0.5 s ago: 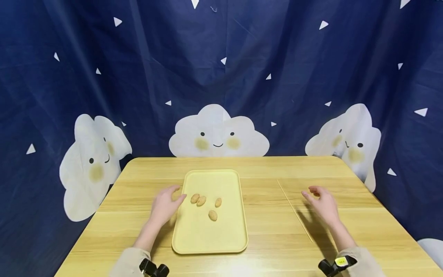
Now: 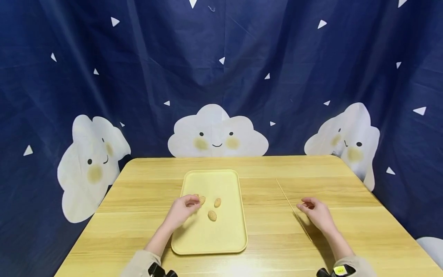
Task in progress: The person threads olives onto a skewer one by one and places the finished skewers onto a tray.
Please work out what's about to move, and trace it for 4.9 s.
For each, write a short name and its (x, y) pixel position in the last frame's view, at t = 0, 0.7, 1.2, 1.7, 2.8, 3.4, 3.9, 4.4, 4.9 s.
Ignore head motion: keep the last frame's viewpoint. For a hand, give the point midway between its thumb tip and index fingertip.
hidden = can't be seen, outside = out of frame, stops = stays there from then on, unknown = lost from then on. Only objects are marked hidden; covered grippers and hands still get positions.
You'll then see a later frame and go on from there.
thin wooden skewer: (293, 210) (293, 210) (294, 211) (296, 211) (293, 202) (283, 202) (270, 202) (264, 208) (258, 218)
yellowish olive: (212, 215) (212, 215) (212, 215) (212, 216) (209, 213) (208, 208) (208, 204) stops
left hand: (199, 204) (209, 213) (213, 213) (213, 217) (211, 215) (210, 211) (210, 206) stops
right hand: (300, 204) (296, 218) (299, 220) (303, 221) (303, 215) (296, 213) (290, 216) (284, 222) (280, 229)

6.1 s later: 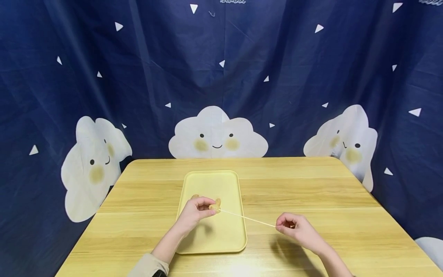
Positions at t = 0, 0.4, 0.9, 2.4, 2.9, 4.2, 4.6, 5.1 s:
thin wooden skewer: (251, 219) (248, 220) (245, 218) (245, 212) (240, 209) (233, 209) (228, 210) (223, 210)
yellowish olive: (215, 207) (216, 210) (215, 210) (215, 205) (214, 204) (221, 206) (222, 209) (224, 210)
right hand: (277, 231) (274, 231) (270, 228) (275, 220) (270, 219) (258, 218) (254, 219) (251, 220)

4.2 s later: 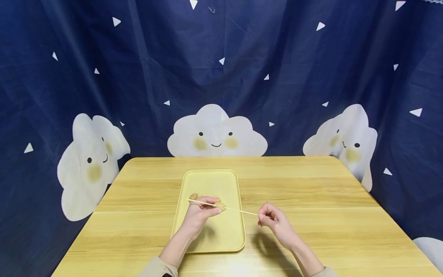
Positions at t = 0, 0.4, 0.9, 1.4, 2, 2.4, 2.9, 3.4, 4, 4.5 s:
thin wooden skewer: (232, 209) (227, 210) (222, 210) (220, 209) (219, 208) (218, 209) (221, 205) (237, 198) (246, 199) (246, 199)
yellowish olive: (220, 206) (221, 209) (224, 210) (226, 210) (228, 210) (229, 212) (233, 209) (246, 203) (255, 205) (256, 205)
left hand: (220, 208) (220, 210) (222, 212) (224, 212) (226, 212) (228, 214) (231, 208) (212, 200) (213, 198) (218, 200)
right hand: (257, 219) (253, 219) (250, 220) (248, 219) (246, 219) (245, 220) (246, 218) (259, 214) (267, 215) (268, 216)

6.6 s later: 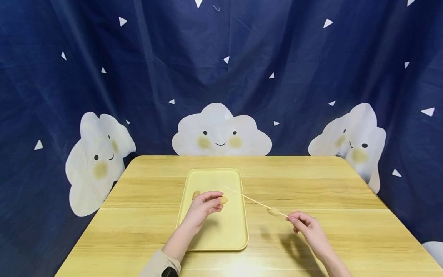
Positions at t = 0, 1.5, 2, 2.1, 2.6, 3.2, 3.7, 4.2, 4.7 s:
thin wooden skewer: (263, 205) (269, 216) (269, 217) (269, 217) (270, 217) (271, 217) (268, 218) (266, 219) (262, 215)
yellowish olive: (273, 212) (280, 221) (280, 222) (280, 222) (281, 222) (283, 222) (280, 223) (278, 223) (275, 219)
left hand: (221, 198) (219, 202) (219, 204) (220, 204) (219, 205) (221, 205) (220, 206) (222, 207) (219, 204)
right hand: (289, 221) (296, 226) (296, 227) (297, 227) (298, 228) (300, 228) (297, 229) (294, 230) (290, 227)

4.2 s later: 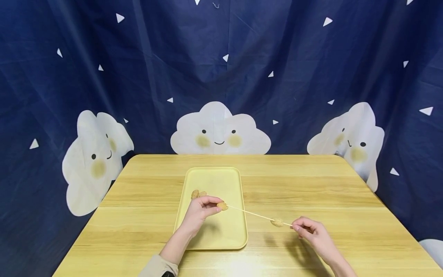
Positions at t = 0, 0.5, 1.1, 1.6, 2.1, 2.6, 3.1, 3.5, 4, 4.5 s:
thin wooden skewer: (265, 218) (262, 214) (262, 216) (261, 215) (259, 214) (257, 214) (254, 212) (251, 211) (248, 210) (246, 211)
yellowish olive: (277, 222) (274, 218) (274, 217) (272, 217) (271, 217) (269, 216) (265, 214) (263, 212) (260, 212) (258, 213)
right hand: (293, 229) (289, 226) (289, 226) (287, 226) (286, 224) (284, 223) (280, 222) (277, 219) (274, 219) (271, 220)

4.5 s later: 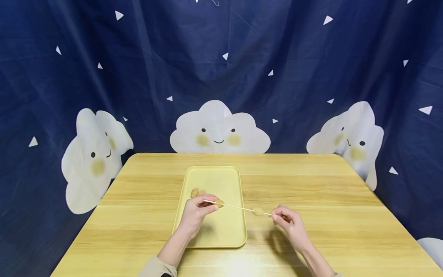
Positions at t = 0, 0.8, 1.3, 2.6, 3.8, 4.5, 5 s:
thin wooden skewer: (246, 209) (243, 207) (241, 207) (235, 208) stops
yellowish olive: (258, 212) (255, 209) (254, 210) (248, 210) (246, 210) (245, 213) (247, 214)
yellowish olive: (219, 203) (221, 203) (224, 203) (226, 206) (230, 207) stops
left hand: (217, 205) (219, 205) (222, 205) (225, 208) (229, 209) stops
right hand: (271, 219) (268, 217) (266, 217) (261, 218) (259, 219) stops

